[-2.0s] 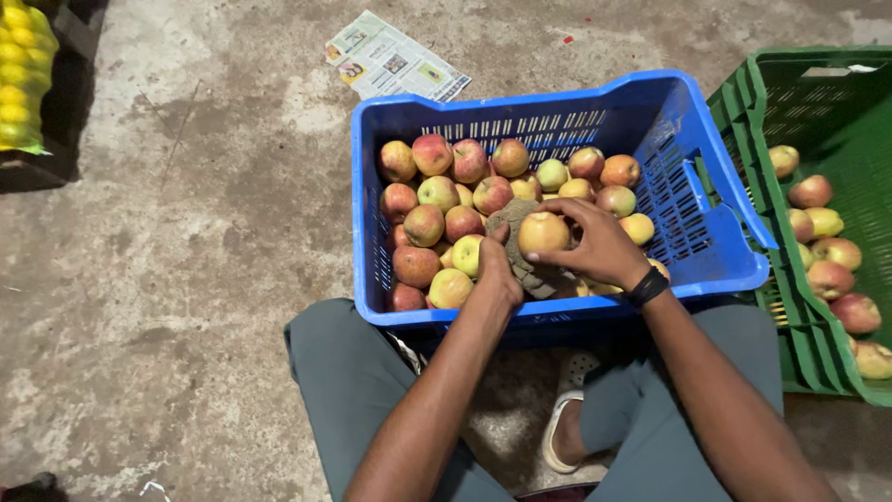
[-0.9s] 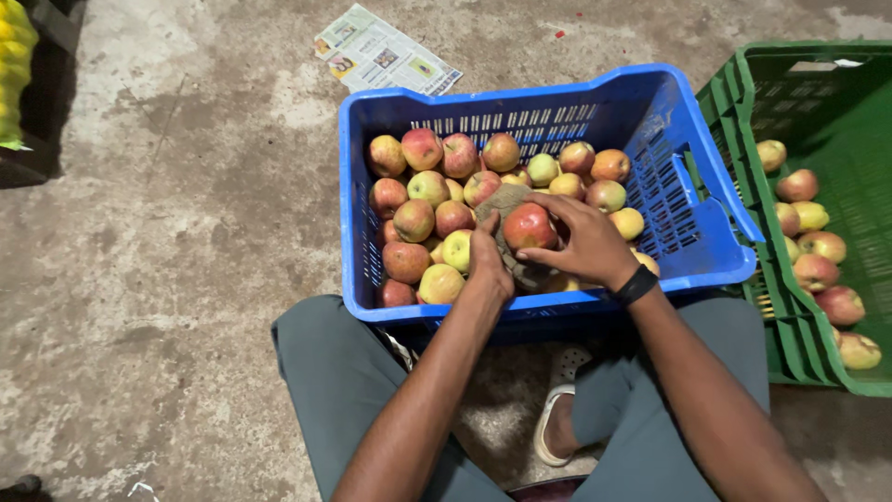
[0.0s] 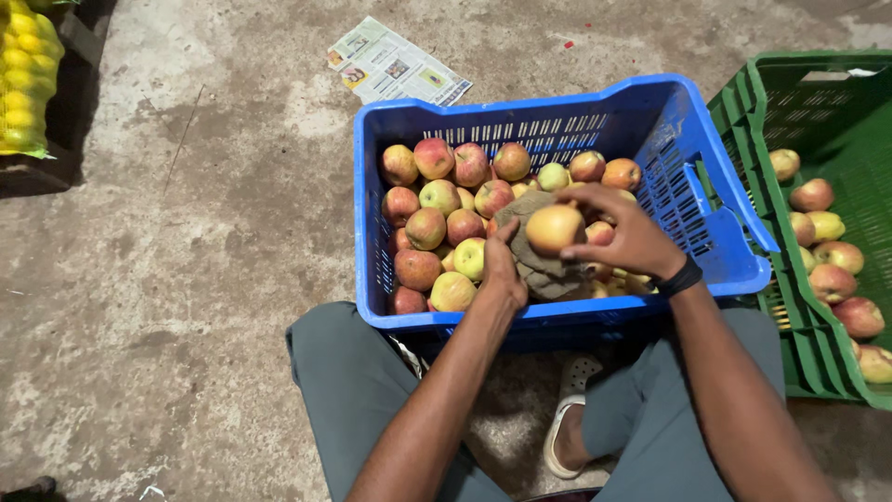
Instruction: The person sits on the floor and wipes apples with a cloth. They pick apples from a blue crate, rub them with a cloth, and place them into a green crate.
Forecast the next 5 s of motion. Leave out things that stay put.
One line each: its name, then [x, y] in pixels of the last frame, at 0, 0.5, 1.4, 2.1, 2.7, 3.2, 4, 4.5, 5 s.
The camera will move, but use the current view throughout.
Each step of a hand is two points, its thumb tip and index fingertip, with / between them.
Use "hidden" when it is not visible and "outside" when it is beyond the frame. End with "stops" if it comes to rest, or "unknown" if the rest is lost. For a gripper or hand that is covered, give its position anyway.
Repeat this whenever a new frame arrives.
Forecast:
grey-brown cloth: [531, 250] [529, 247] [528, 243] [529, 242] [528, 237] [527, 228] [530, 229] [524, 206] [524, 231]
red-yellow apple: [555, 230] [548, 233] [554, 220] [557, 230] [551, 225] [547, 223] [556, 203] [534, 233] [546, 223]
right hand: [560, 258]/[555, 196] [548, 258]/[546, 197] [549, 248]/[560, 183] [549, 265]/[546, 199] [550, 245]/[550, 190] [552, 250]/[554, 183] [547, 236]/[559, 179] [531, 260]/[539, 210] [555, 254]/[552, 196]

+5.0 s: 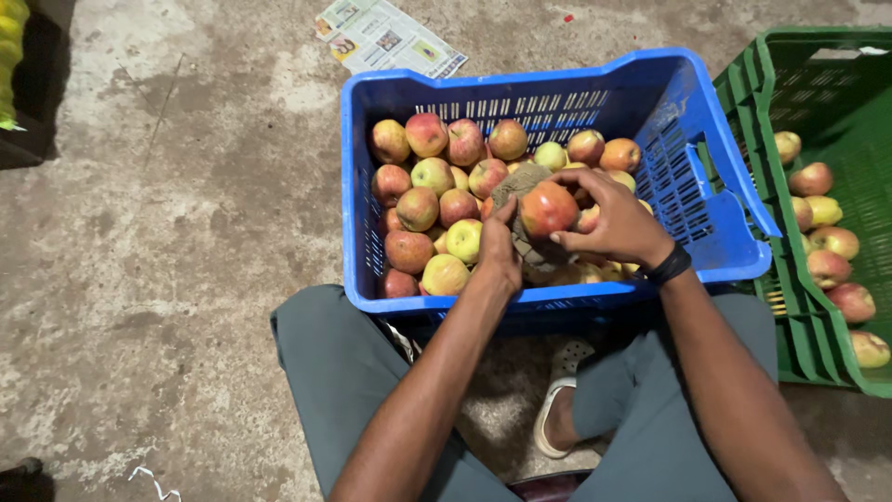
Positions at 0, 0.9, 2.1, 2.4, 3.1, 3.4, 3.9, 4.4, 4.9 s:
grey-brown cloth: [524, 218] [520, 204] [528, 208] [514, 201] [526, 218] [528, 222] [530, 213] [526, 216] [542, 209]
red-yellow apple: [548, 209] [553, 201] [578, 209] [558, 239] [890, 202] hidden hidden hidden hidden
red-yellow apple: [578, 176] [578, 176] [578, 176] [578, 176] [578, 176] [578, 176] [578, 176] [577, 186] [614, 187]
left hand: [513, 194]/[534, 191] [512, 193]/[518, 183] [535, 198]/[531, 189] [514, 192]/[517, 182] [522, 193]/[520, 188] [525, 199]/[522, 194] [531, 203]/[508, 194] [533, 205]/[514, 195] [516, 191]/[527, 183]
right hand: [556, 242]/[554, 181] [550, 234]/[560, 171] [564, 238]/[572, 170] [558, 273]/[544, 207] [834, 192]/[856, 203] [835, 184]/[857, 170] [582, 180]/[577, 159] [580, 185]/[568, 172] [598, 221]/[609, 168]

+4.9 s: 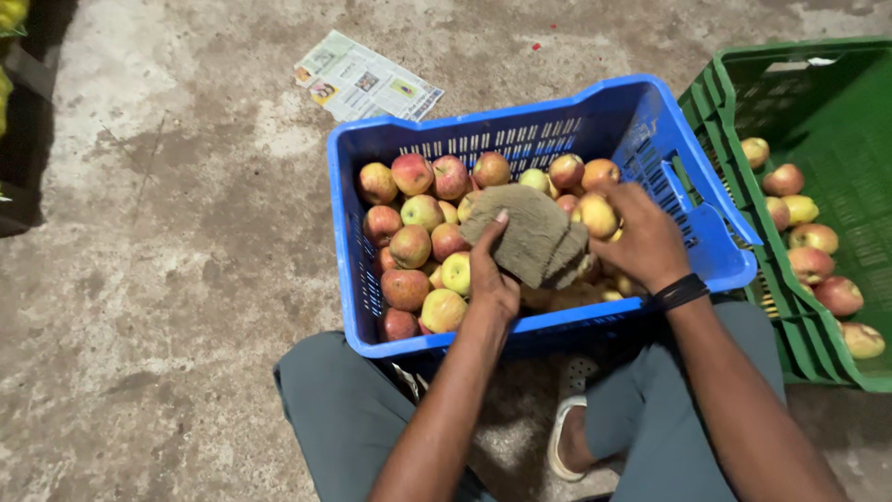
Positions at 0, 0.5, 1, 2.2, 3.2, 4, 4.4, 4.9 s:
grey-brown cloth: [530, 234] [512, 236] [508, 242] [500, 226] [500, 239] [501, 230] [485, 236] [489, 237]
red-yellow apple: [596, 215] [549, 224] [543, 224] [528, 248] [549, 223] [555, 251] [536, 247] [540, 241]
left hand: [503, 219]/[512, 210] [494, 216]/[512, 202] [488, 222]/[510, 206] [486, 222]/[499, 214] [486, 223]/[505, 210] [484, 225]/[504, 214] [473, 228]/[493, 216] [483, 227]/[506, 215]
right hand: [584, 242]/[589, 192] [541, 260]/[547, 198] [540, 259]/[541, 198] [534, 272]/[531, 215] [530, 256]/[531, 203] [533, 276]/[528, 223] [516, 276]/[524, 222] [521, 269]/[523, 217]

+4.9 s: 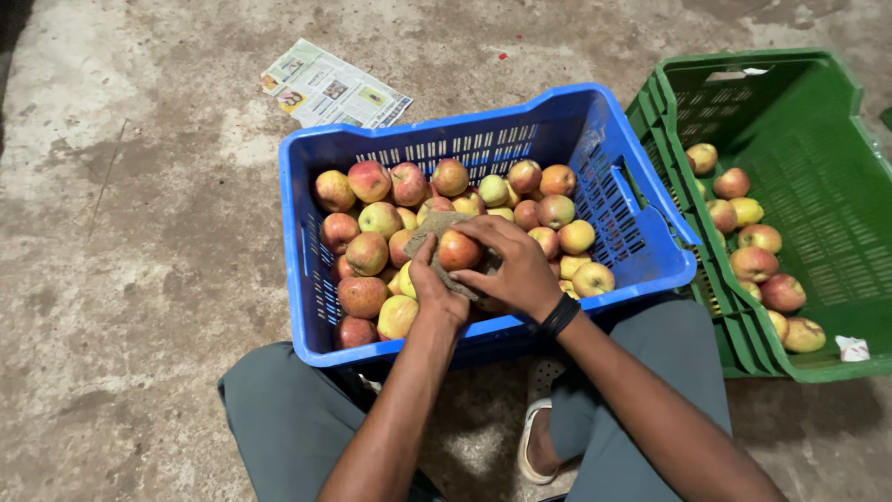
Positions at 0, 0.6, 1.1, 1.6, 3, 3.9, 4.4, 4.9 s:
grey-brown cloth: [436, 245] [439, 257] [447, 261] [454, 257] [453, 258] [450, 262] [464, 265] [468, 262]
red-yellow apple: [460, 250] [455, 246] [469, 237] [476, 227] [469, 240] [465, 242] [474, 230] [488, 214]
right hand: [457, 277]/[457, 226] [458, 276]/[459, 219] [461, 268]/[462, 213] [466, 259]/[472, 201] [467, 273]/[468, 220] [461, 272]/[465, 212] [469, 257]/[475, 203] [488, 232]/[492, 197]

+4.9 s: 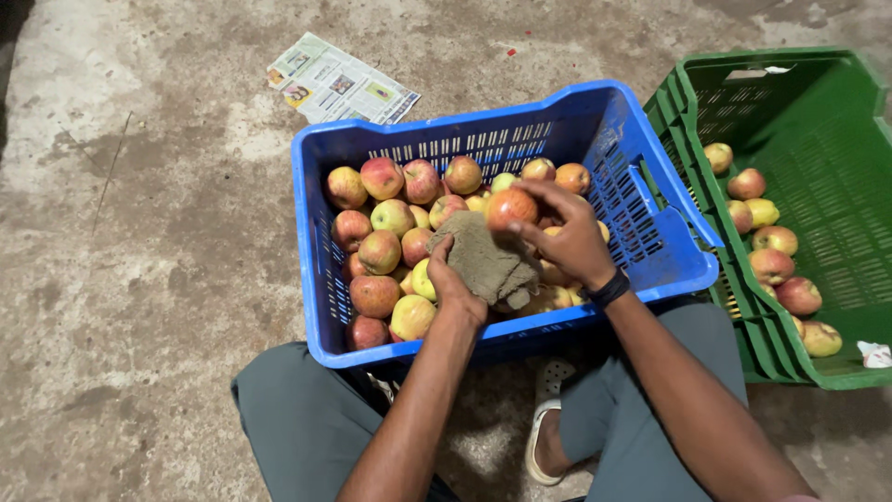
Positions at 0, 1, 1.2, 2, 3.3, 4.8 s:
grey-brown cloth: [488, 261] [464, 233] [465, 250] [463, 258] [477, 268] [483, 266]
red-yellow apple: [511, 212] [481, 258] [484, 243] [480, 242] [487, 239] [506, 238]
right hand: [512, 231]/[515, 195] [486, 288]/[478, 226] [481, 276]/[486, 215] [477, 273]/[473, 216] [482, 269]/[483, 210] [489, 264]/[509, 215]

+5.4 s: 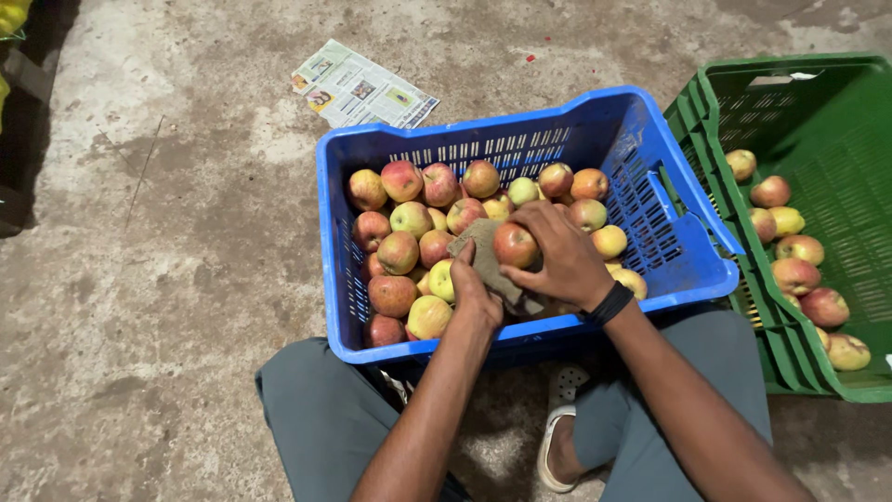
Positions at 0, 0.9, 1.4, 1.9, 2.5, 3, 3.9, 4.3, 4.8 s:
grey-brown cloth: [489, 265] [467, 239] [480, 237] [475, 246] [487, 259] [500, 267] [493, 232] [506, 242] [485, 232]
red-yellow apple: [516, 244] [488, 259] [502, 263] [499, 260] [509, 250] [520, 238] [509, 258] [539, 212] [667, 167]
left hand: [468, 240]/[492, 229] [467, 236]/[492, 229] [469, 237]/[495, 228] [468, 239]/[494, 226] [472, 242]/[496, 234] [473, 240]/[498, 230] [473, 228]/[498, 218] [503, 235]/[507, 215] [462, 219]/[467, 201]
right hand: [504, 273]/[512, 220] [492, 295]/[473, 242] [493, 287]/[483, 236] [502, 285]/[483, 239] [500, 278]/[513, 221] [521, 271]/[511, 213] [511, 285]/[506, 227] [530, 246]/[544, 184] [651, 191]/[681, 146]

